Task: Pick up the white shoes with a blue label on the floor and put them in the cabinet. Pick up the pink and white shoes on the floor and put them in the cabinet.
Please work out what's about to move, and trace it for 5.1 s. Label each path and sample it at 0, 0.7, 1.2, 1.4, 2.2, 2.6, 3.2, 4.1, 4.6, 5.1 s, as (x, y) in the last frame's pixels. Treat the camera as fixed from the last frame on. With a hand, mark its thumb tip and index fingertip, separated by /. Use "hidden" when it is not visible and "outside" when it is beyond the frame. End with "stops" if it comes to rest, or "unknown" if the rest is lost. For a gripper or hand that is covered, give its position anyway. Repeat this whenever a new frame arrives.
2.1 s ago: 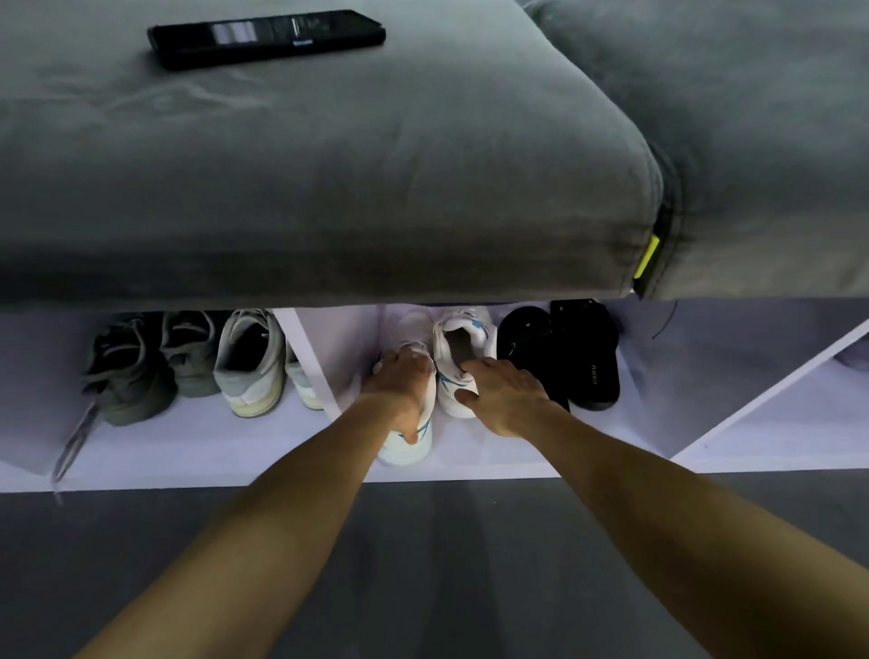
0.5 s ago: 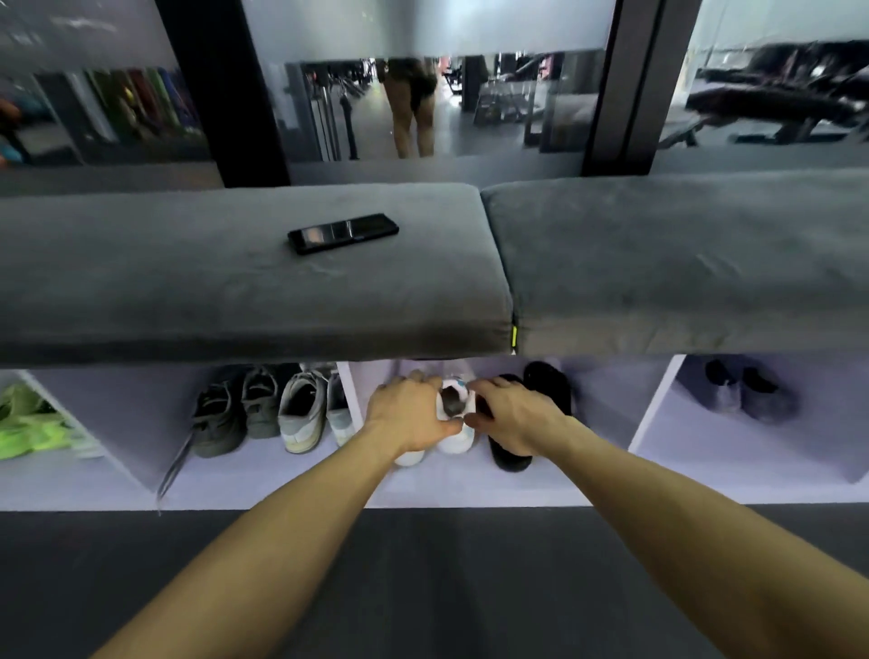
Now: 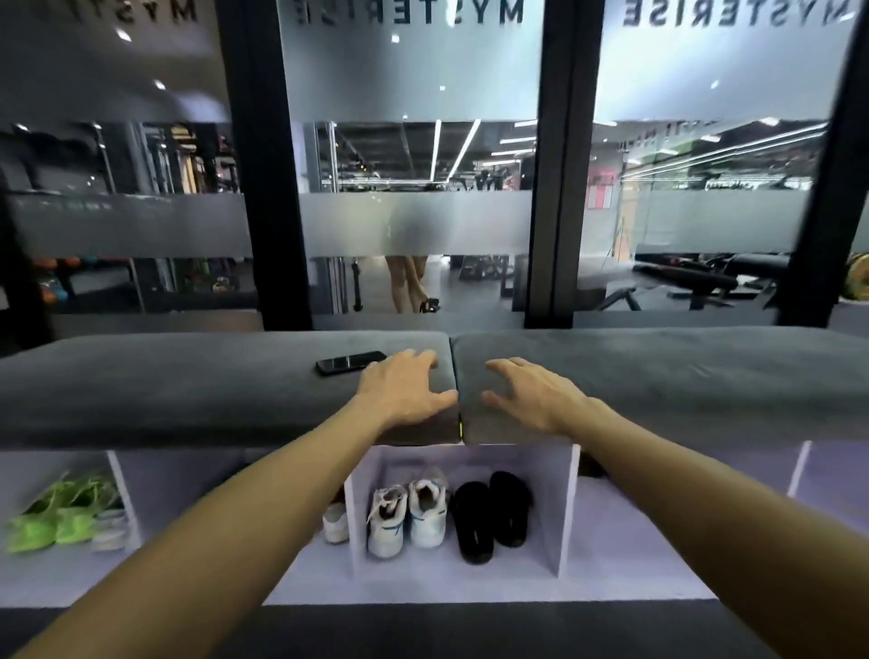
left hand: (459, 391)/(435, 363) (595, 126)/(540, 115) outside outside unknown
right hand: (481, 391)/(485, 360) (638, 178)/(637, 147) outside outside unknown

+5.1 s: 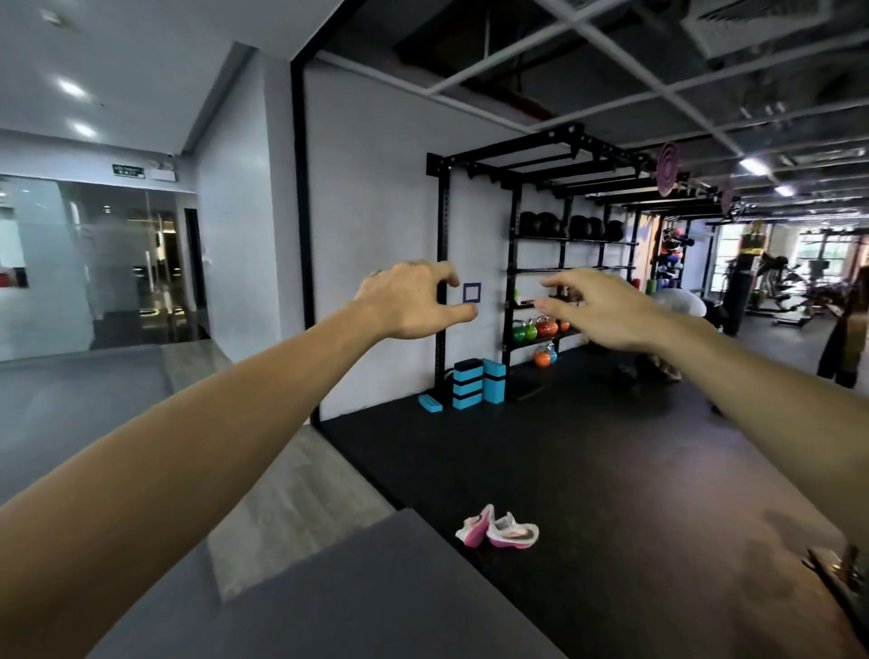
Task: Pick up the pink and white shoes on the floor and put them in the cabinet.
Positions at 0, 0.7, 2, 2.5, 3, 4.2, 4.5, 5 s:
pink and white sneaker: (475, 527) (475, 527) (475, 527) (475, 527) (475, 527) (485, 506) (496, 461) (518, 362)
pink and white sneaker: (512, 533) (512, 533) (512, 533) (512, 533) (512, 533) (512, 522) (526, 482) (552, 379)
left hand: (475, 302)/(455, 282) (476, 294)/(470, 286) (509, 340)/(510, 337) (497, 419)/(498, 418) (481, 497)/(483, 497) (480, 508)/(481, 496) (491, 466)/(492, 459) (515, 368)/(515, 365)
right hand: (536, 295)/(540, 275) (512, 294)/(518, 289) (522, 341)/(528, 347) (512, 418)/(516, 419) (496, 498)/(500, 500) (495, 520)/(497, 519) (506, 484)/(508, 480) (529, 381)/(531, 381)

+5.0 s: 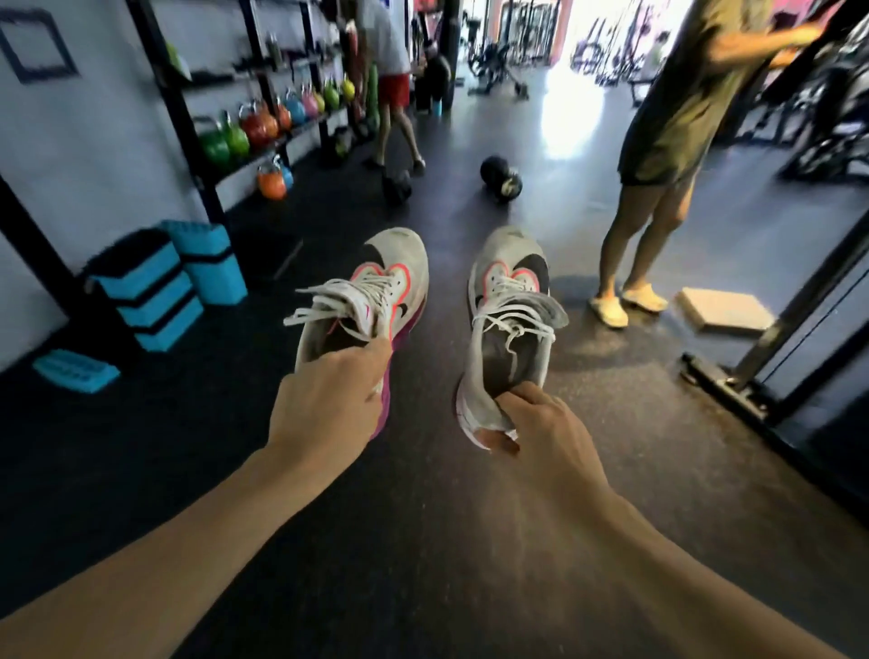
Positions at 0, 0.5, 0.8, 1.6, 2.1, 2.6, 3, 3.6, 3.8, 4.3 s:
pink and white sneaker: (509, 333) outside hidden hidden hidden hidden hidden hidden hidden hidden
right hand: (483, 420)/(490, 412) outside unknown

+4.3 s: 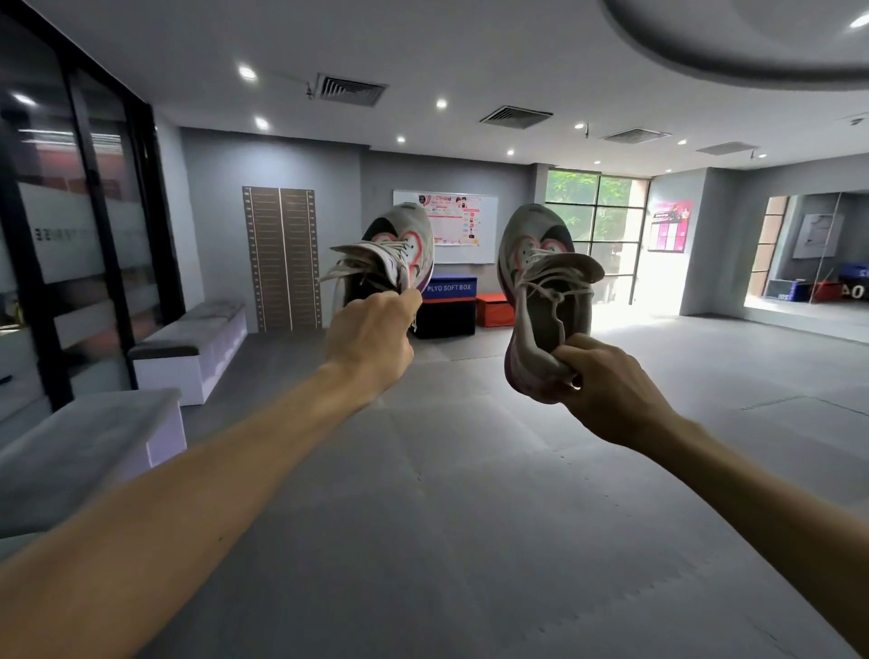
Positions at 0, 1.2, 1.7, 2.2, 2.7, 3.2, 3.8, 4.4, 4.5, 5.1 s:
pink and white sneaker: (386, 268) (396, 250) (362, 251) (309, 250) (267, 248) (243, 256) (188, 308) (181, 410) (183, 419) (184, 472)
pink and white sneaker: (546, 296) (445, 257) (403, 254) (335, 254) (287, 251) (244, 255) (191, 303) (185, 399) (186, 408) (192, 457)
left hand: (393, 322)/(406, 310) (399, 264)/(402, 261) (364, 262)/(366, 260) (309, 262)/(314, 260) (270, 258)/(269, 256) (245, 268)/(247, 266) (193, 319)/(195, 318) (189, 419)/(189, 416) (192, 429)/(195, 425) (197, 476)/(197, 473)
right hand: (556, 381)/(553, 379) (445, 282)/(447, 281) (402, 273)/(403, 271) (339, 274)/(342, 273) (290, 271)/(294, 268) (251, 276)/(252, 273) (203, 322)/(203, 320) (199, 415)/(200, 412) (203, 424)/(204, 421) (211, 466)/(211, 463)

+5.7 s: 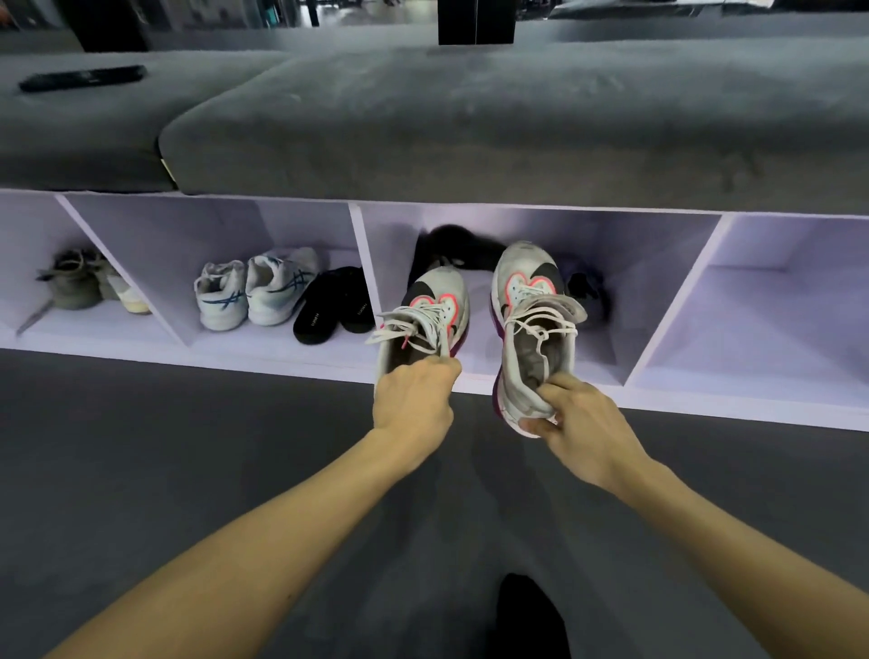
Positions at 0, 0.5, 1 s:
pink and white sneaker: (421, 330) (440, 304) (454, 296)
pink and white sneaker: (534, 334) (511, 312) (499, 298)
left hand: (431, 380)/(445, 371) (448, 339)/(462, 330) (471, 316)/(476, 313)
right hand: (528, 416)/(532, 410) (507, 366)/(508, 359) (490, 337)/(496, 332)

